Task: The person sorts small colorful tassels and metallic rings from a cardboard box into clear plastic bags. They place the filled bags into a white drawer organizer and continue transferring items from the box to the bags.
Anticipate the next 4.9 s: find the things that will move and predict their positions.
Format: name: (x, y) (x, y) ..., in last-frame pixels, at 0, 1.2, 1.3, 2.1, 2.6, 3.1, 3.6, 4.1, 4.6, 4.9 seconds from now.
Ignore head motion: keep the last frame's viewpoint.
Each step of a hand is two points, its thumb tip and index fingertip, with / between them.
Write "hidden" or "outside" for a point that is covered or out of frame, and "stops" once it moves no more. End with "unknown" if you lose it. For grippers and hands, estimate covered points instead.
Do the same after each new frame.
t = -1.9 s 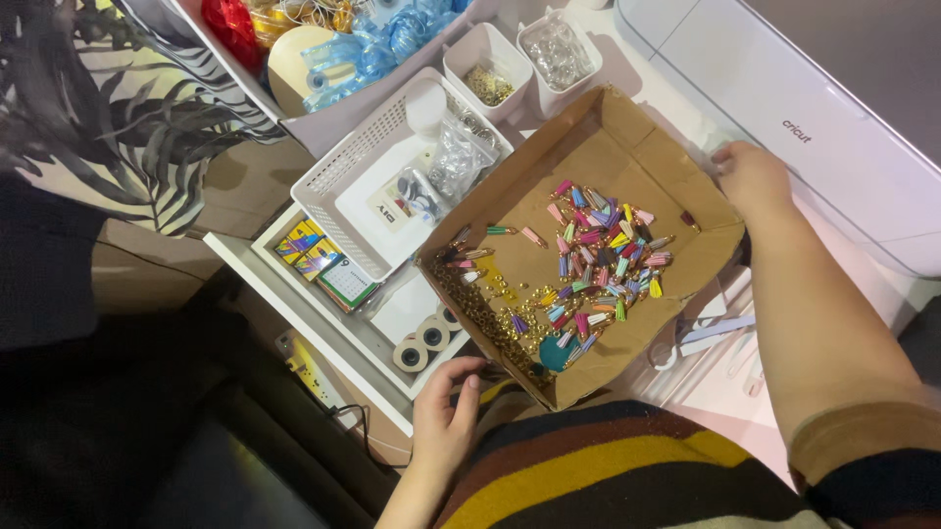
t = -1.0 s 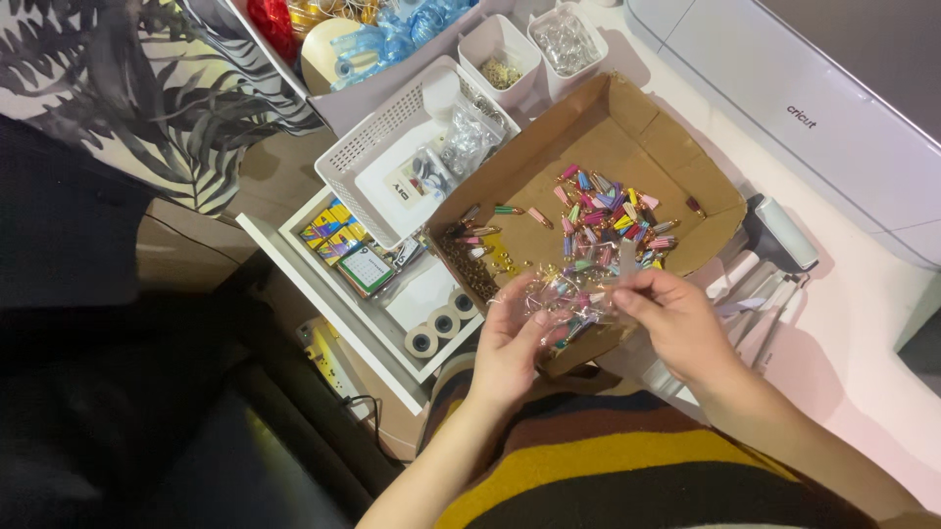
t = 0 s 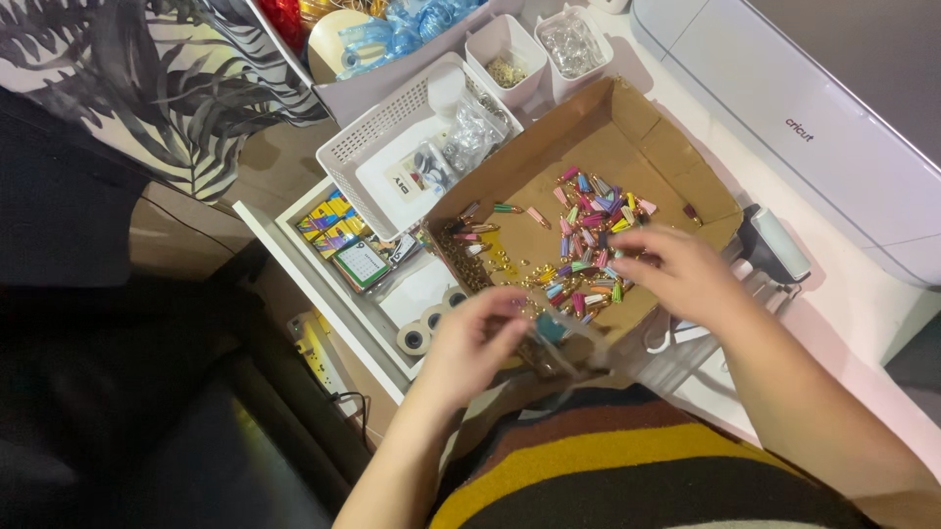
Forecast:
small clear plastic bag: (562, 350) (558, 292) (563, 291) (583, 312) (564, 275) (566, 268) (575, 268) (562, 274) (564, 263) (564, 262)
bunch of colorful tassels: (597, 232) (618, 249) (609, 241) (618, 233) (607, 246) (603, 247) (590, 223) (579, 243) (573, 230) (586, 236)
left hand: (526, 329)/(532, 300) (557, 292)/(533, 253) (561, 298)/(538, 255) (557, 281)/(567, 231) (529, 272)/(530, 208) (541, 265)/(536, 237) (560, 267)/(564, 260) (570, 282)/(518, 192) (567, 278)/(528, 194) (576, 255)/(539, 202)
right hand: (617, 264)/(614, 241) (601, 269)/(590, 250) (599, 255)/(585, 234) (627, 244)/(607, 224) (618, 260)/(609, 251) (621, 260)/(598, 247) (615, 242)/(586, 228) (594, 264)/(580, 263) (571, 236)/(565, 232) (571, 248)/(562, 238)

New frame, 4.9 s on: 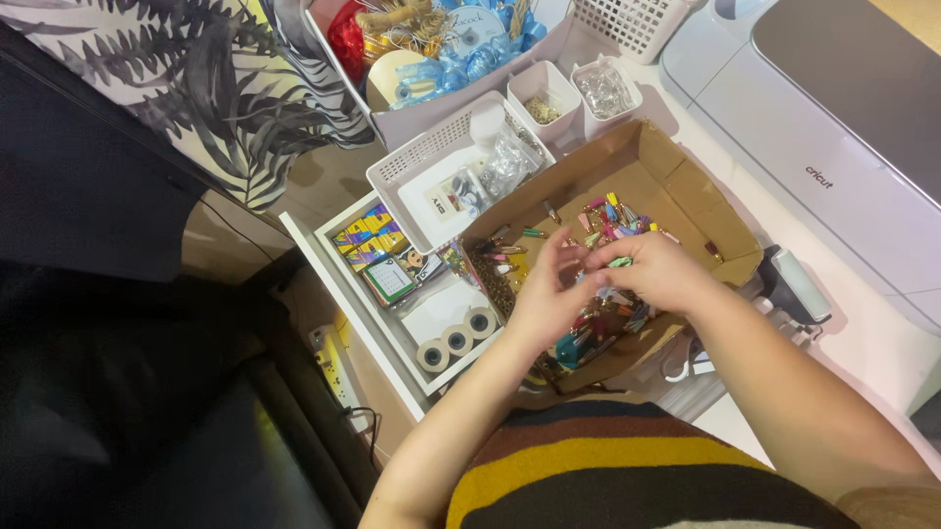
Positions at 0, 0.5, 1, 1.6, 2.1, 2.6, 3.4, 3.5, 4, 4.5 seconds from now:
bunch of colorful tassels: (612, 263) (628, 242) (606, 260) (605, 263) (602, 263) (613, 228) (620, 263) (628, 252) (597, 241) (596, 233)
left hand: (603, 277)/(570, 227) (557, 269)/(581, 259) (584, 280)/(581, 235) (583, 279)/(580, 231) (576, 277)/(583, 241) (570, 270)/(576, 271) (543, 261)/(554, 245) (550, 264)/(555, 237) (594, 271)/(571, 232) (594, 273)/(579, 250)
right hand: (597, 273)/(589, 263) (628, 234)/(634, 222) (603, 262)/(602, 251) (615, 272)/(593, 258) (597, 269)/(600, 263) (615, 283)/(603, 278) (629, 273)/(619, 257) (635, 272)/(629, 256) (595, 252)/(582, 231) (591, 242)/(605, 200)

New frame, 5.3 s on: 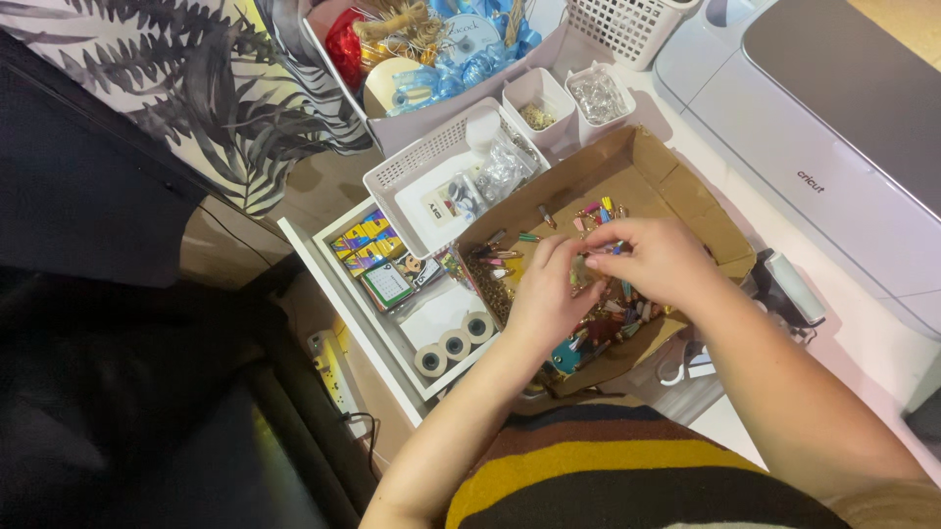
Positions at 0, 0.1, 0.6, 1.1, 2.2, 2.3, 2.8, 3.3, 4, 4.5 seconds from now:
small clear plastic bag: (587, 273) (589, 274) (595, 288) (565, 271) (595, 273) (596, 274) (594, 274) (586, 274) (574, 280) (414, 308)
bunch of colorful tassels: (600, 253) (603, 253) (624, 290) (633, 283) (609, 251) (612, 247) (596, 267) (586, 270) (574, 279) (602, 306)
small round white and blue disc: hidden hidden hidden hidden hidden hidden (603, 263) (605, 260) (607, 254) (559, 278)
left hand: (598, 284)/(584, 246) (606, 290)/(585, 246) (597, 292)/(581, 261) (557, 245)/(547, 260) (603, 309)/(577, 227) (608, 310)/(580, 225) (605, 303)/(582, 255) (600, 302)/(571, 254) (586, 309)/(561, 254) (441, 328)/(401, 307)
right hand: (595, 263)/(586, 245) (601, 253)/(594, 240) (628, 339)/(621, 282) (642, 295)/(634, 278) (621, 258)/(589, 223) (618, 263)/(592, 222) (623, 257)/(614, 254) (613, 255)/(607, 255) (622, 241)/(598, 236) (563, 275)/(555, 271)

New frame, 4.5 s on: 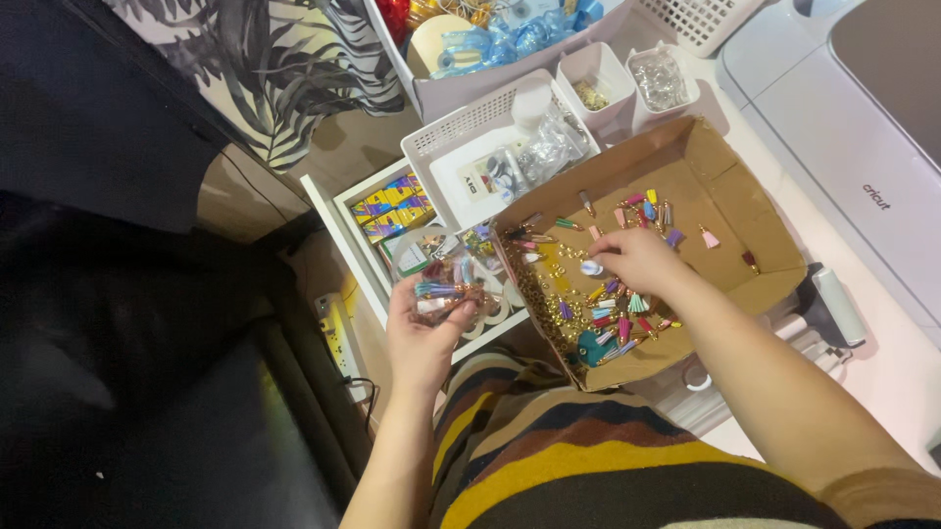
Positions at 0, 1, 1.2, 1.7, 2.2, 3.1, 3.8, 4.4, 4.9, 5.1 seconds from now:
small clear plastic bag: (445, 282) (510, 278) (528, 284) (600, 276) (616, 261) (608, 265) (622, 261) (626, 261) (594, 266) (518, 262)
bunch of colorful tassels: (635, 301) (668, 265) (677, 252) (707, 238) (734, 221) (776, 184) (634, 247) (625, 260) (590, 264) (516, 259)
left hand: (473, 306)/(432, 279) (538, 321)/(497, 274) (555, 327)/(519, 269) (598, 321)/(584, 259) (616, 305)/(594, 243) (605, 310)/(590, 246) (634, 317)/(617, 240) (635, 302)/(625, 232) (601, 278)/(598, 252) (544, 263)/(533, 244)
right hand: (598, 264)/(589, 260) (632, 300)/(654, 231) (654, 284)/(654, 254) (700, 252)/(687, 229) (727, 240)/(707, 186) (739, 189)/(770, 158) (682, 235)/(680, 222) (689, 275)/(637, 249) (730, 238)/(646, 240) (668, 294)/(675, 253)

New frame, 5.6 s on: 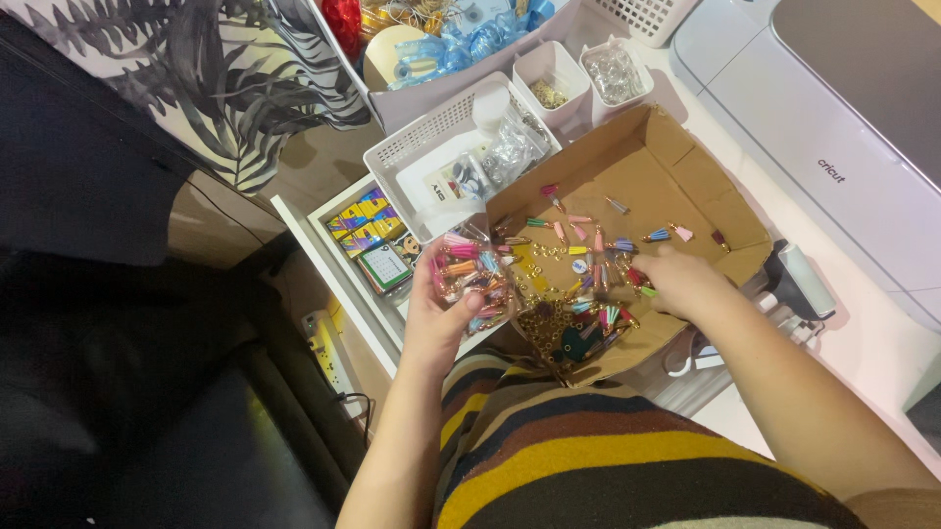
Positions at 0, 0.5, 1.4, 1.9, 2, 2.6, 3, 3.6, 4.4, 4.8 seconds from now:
small clear plastic bag: (469, 273) (508, 274) (604, 265) (585, 252) (576, 254) (508, 271) (336, 321) (259, 381) (293, 383) (305, 387)
bunch of colorful tassels: (465, 266) (506, 272) (601, 267) (579, 258) (570, 257) (502, 274) (334, 330) (261, 385) (294, 386) (305, 390)
red ribbon spool with black center: (427, 345) (427, 345) (427, 345) (427, 345) (427, 345) (427, 345) (427, 345) (427, 345) (427, 345) (414, 310)
purple ribbon spool with black center: (451, 329) (451, 329) (451, 329) (451, 329) (451, 329) (451, 329) (451, 329) (451, 329) (436, 317) (428, 310)
left hand: (481, 298)/(447, 244) (518, 294)/(504, 241) (619, 293)/(607, 235) (594, 282)/(581, 226) (590, 278)/(577, 223) (522, 291)/(511, 236) (358, 338)/(338, 306) (282, 392)/(258, 374) (311, 395)/(297, 374) (319, 399)/(304, 378)
right hand: (656, 308)/(636, 271) (661, 260)/(658, 248) (641, 239)/(620, 217) (625, 236)/(613, 215) (603, 251)/(591, 241) (535, 306)/(513, 263) (514, 307)/(502, 294) (460, 365)/(459, 361) (437, 347)/(412, 321) (411, 328)/(420, 325)

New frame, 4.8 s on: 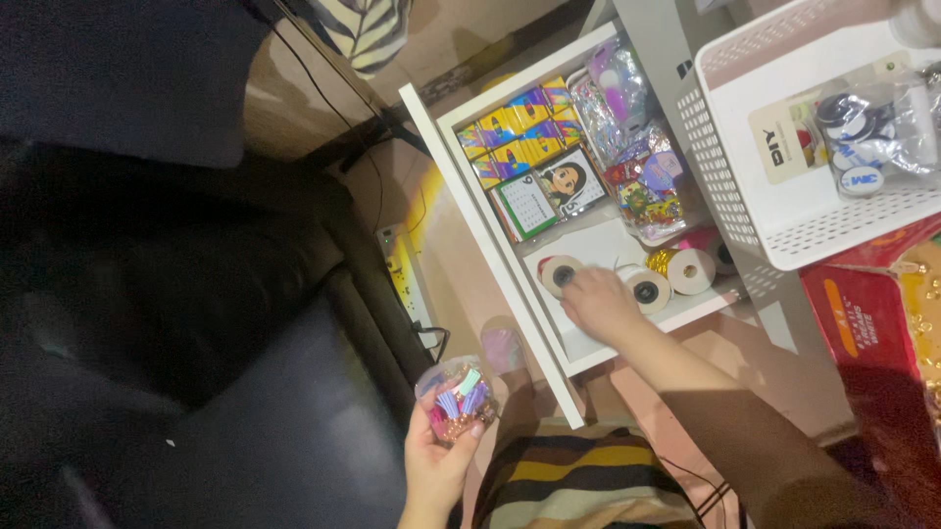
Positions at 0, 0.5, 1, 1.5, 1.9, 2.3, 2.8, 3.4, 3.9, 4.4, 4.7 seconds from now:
small clear plastic bag: (459, 400) (474, 403) (483, 393) (479, 391) (497, 383) (567, 368) (831, 524) outside (850, 472) (854, 468) (829, 422)
bunch of colorful tassels: (459, 404) (474, 407) (483, 399) (479, 395) (495, 387) (566, 375) (823, 526) outside (846, 482) (852, 476) (824, 436)
red ribbon spool with black center: (562, 275) (565, 283) (563, 277) (570, 325) (571, 331) (619, 337) hidden hidden hidden hidden hidden
purple ribbon spool with black center: (594, 287) (607, 286) (607, 286) (605, 316) (613, 307) hidden hidden hidden hidden hidden hidden
light green tassel: hidden hidden hidden hidden hidden (615, 299) outside outside hidden hidden hidden
left hand: (482, 426)/(454, 383) (497, 427)/(473, 381) (504, 417)/(484, 376) (503, 413)/(483, 372) (514, 408)/(491, 367) (604, 421)/(554, 337) outside/(860, 481) outside outside/(817, 415) outside/(796, 404) (869, 480)/(810, 377)
right hand: (564, 304)/(575, 301) (590, 338)/(581, 331) (568, 253)/(565, 242) (593, 293)/(581, 302) (568, 312)/(547, 308) (630, 307)/(623, 285) outside outside outside outside outside

